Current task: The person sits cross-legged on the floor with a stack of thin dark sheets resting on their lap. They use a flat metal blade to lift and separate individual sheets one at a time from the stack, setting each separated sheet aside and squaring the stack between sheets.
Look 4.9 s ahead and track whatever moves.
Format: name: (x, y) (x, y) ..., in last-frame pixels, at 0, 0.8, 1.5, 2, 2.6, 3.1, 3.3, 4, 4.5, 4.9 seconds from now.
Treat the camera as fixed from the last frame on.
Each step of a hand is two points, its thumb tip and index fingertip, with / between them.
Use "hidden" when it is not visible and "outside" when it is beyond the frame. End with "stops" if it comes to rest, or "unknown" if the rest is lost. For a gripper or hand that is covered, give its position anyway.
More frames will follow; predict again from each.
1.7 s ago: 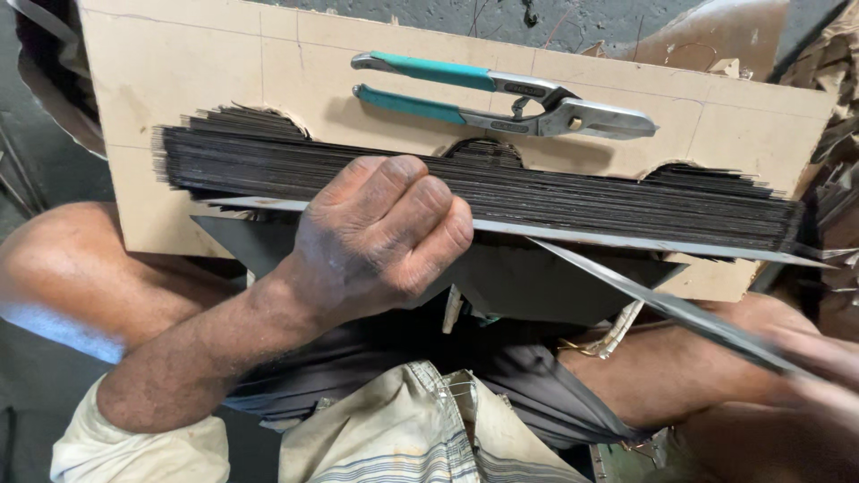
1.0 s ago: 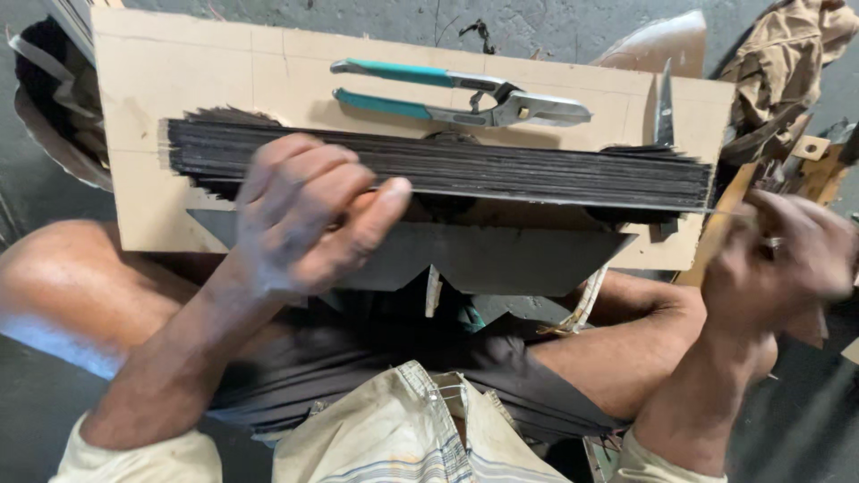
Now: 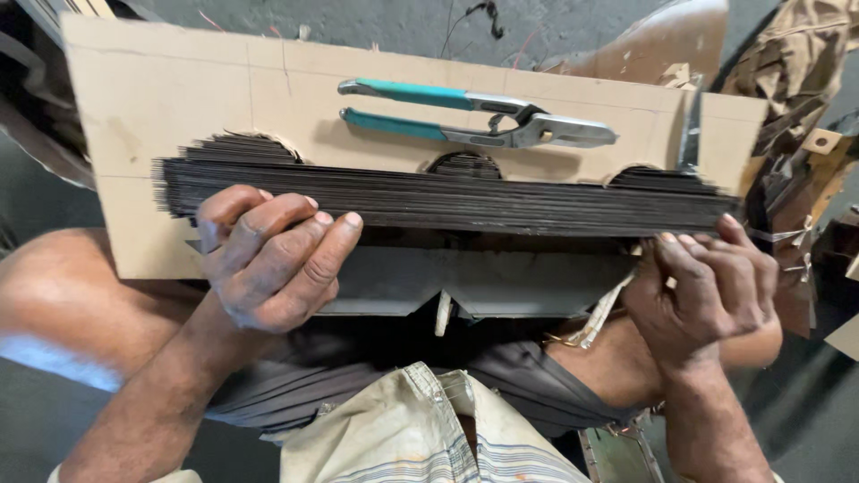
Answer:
thin grey notched metal sheet: (446, 270) (438, 270) (438, 264) (449, 278) (381, 284) (349, 226) (345, 228) (341, 224) (331, 230) (363, 230)
left hand: (319, 229)/(357, 218) (407, 307)/(412, 251) (405, 306)/(402, 257) (405, 333)/(415, 272) (235, 280)/(202, 269) (235, 261)/(118, 219) (229, 255)/(118, 214) (211, 233)/(144, 215) (216, 226)/(122, 177) (185, 248)/(120, 179)
right hand: (674, 236)/(660, 240) (461, 322)/(474, 270) (458, 304)/(473, 257) (476, 315)/(491, 273) (444, 290)/(422, 269) (311, 236)/(274, 199) (314, 230)/(278, 195) (311, 235)/(269, 191) (300, 236)/(249, 198) (280, 224)/(230, 180)

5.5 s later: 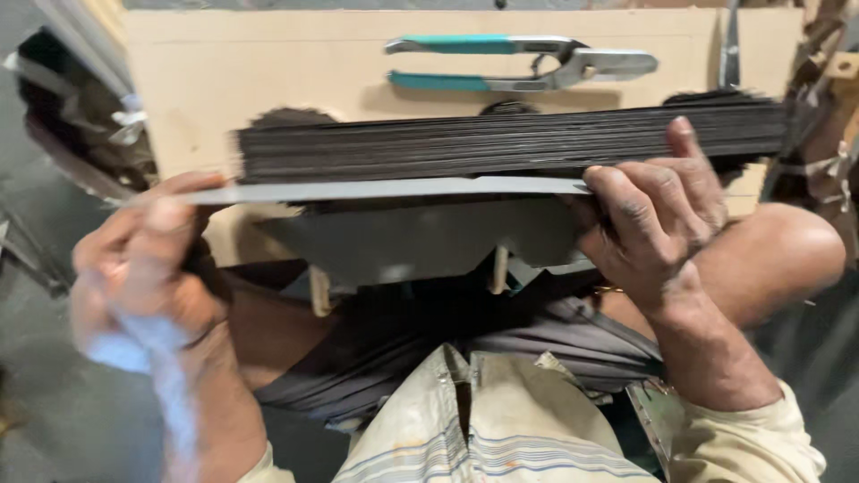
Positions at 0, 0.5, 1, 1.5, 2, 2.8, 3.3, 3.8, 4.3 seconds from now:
thin grey notched metal sheet: (450, 186) (511, 182) (505, 183) (485, 186) (491, 182) (525, 177) (528, 173) hidden hidden
left hand: (166, 204)/(179, 200) (233, 202)/(203, 192) (235, 201)/(212, 197) (229, 204)/(214, 195) (241, 196)/(216, 193) (288, 191)/(196, 147) (342, 195)/(345, 179) (360, 202)/(365, 181) (449, 272)/(432, 213)
right hand: (587, 194)/(596, 168) (610, 175)/(629, 159) (588, 185)/(604, 158) (582, 174)/(590, 160) (572, 167)/(588, 160) (646, 193)/(629, 174) (662, 177)/(654, 171) (583, 237)/(586, 228) (531, 254)/(529, 206)

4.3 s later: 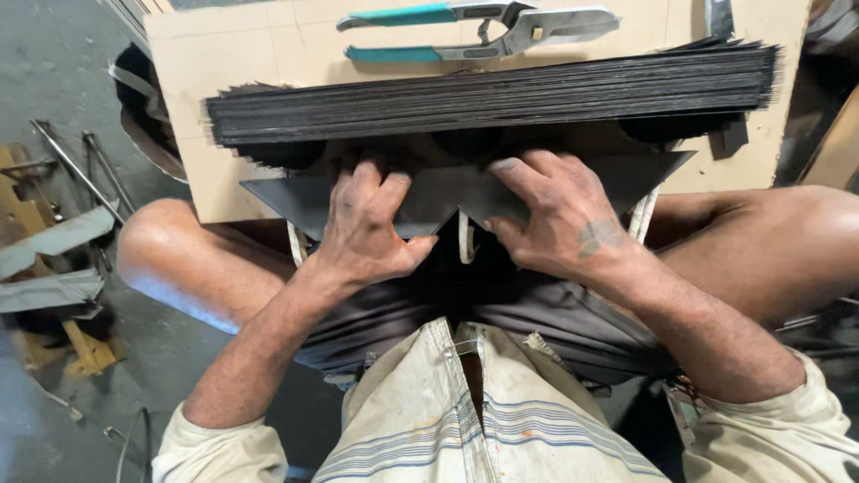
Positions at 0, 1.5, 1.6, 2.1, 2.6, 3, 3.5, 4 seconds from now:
left hand: (427, 242)/(407, 183) (413, 237)/(410, 171) (410, 242)/(404, 180) (406, 253)/(411, 173) (406, 240)/(411, 181) (411, 239)/(420, 173) (450, 267)/(445, 153) (428, 234)/(411, 187)
right hand: (498, 223)/(491, 172) (490, 231)/(473, 157) (493, 234)/(475, 161) (492, 228)/(482, 165) (490, 229)/(476, 159) (490, 227)/(480, 159) (496, 232)/(475, 146) (498, 232)/(510, 171)

